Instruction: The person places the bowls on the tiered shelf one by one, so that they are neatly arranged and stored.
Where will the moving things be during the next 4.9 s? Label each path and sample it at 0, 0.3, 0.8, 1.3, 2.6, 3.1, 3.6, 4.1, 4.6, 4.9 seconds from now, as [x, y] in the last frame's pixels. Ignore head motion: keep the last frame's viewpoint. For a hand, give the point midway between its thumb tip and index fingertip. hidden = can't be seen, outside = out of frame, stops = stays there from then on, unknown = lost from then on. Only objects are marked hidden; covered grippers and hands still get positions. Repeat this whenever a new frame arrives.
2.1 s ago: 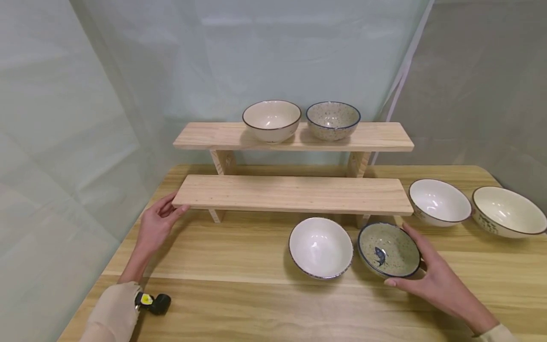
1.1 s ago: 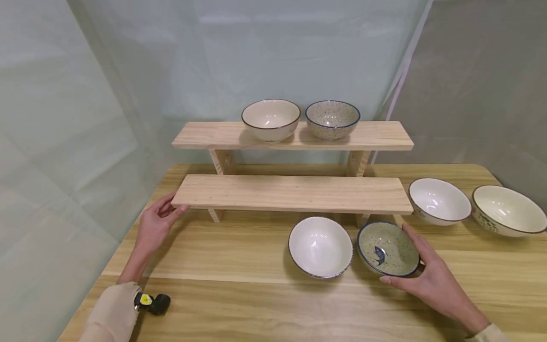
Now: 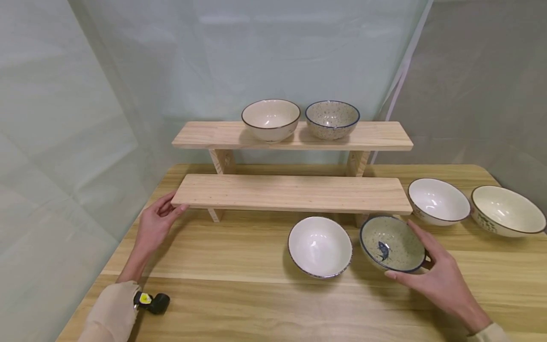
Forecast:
gray speckled bowl with blue fish: [392, 244] [394, 239] [395, 225] [397, 208] [398, 179] [399, 171] [401, 163] [402, 156] [401, 147] [401, 143]
right hand: [391, 247] [392, 241] [394, 228] [396, 211] [396, 181] [399, 172] [402, 164] [404, 155] [402, 145] [401, 141]

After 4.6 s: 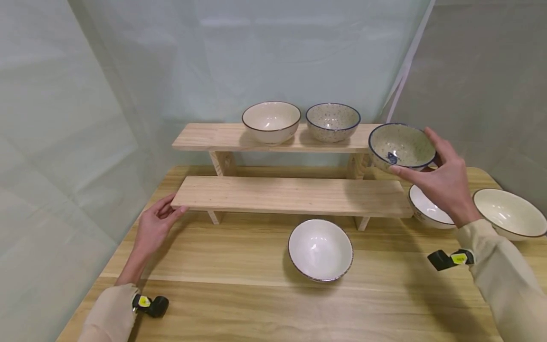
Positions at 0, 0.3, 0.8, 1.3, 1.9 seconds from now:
gray speckled bowl with blue fish: [402, 149] [401, 145] [402, 141] [400, 134] hidden
right hand: [403, 148] [402, 144] [404, 139] [401, 132] unknown

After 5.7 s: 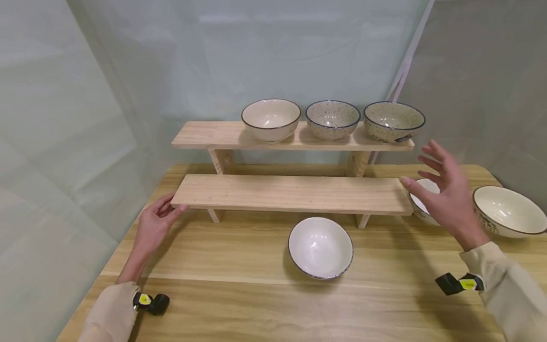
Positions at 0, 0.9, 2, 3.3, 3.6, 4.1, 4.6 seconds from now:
right hand: [408, 159] [369, 221] [346, 247] [323, 250] stops

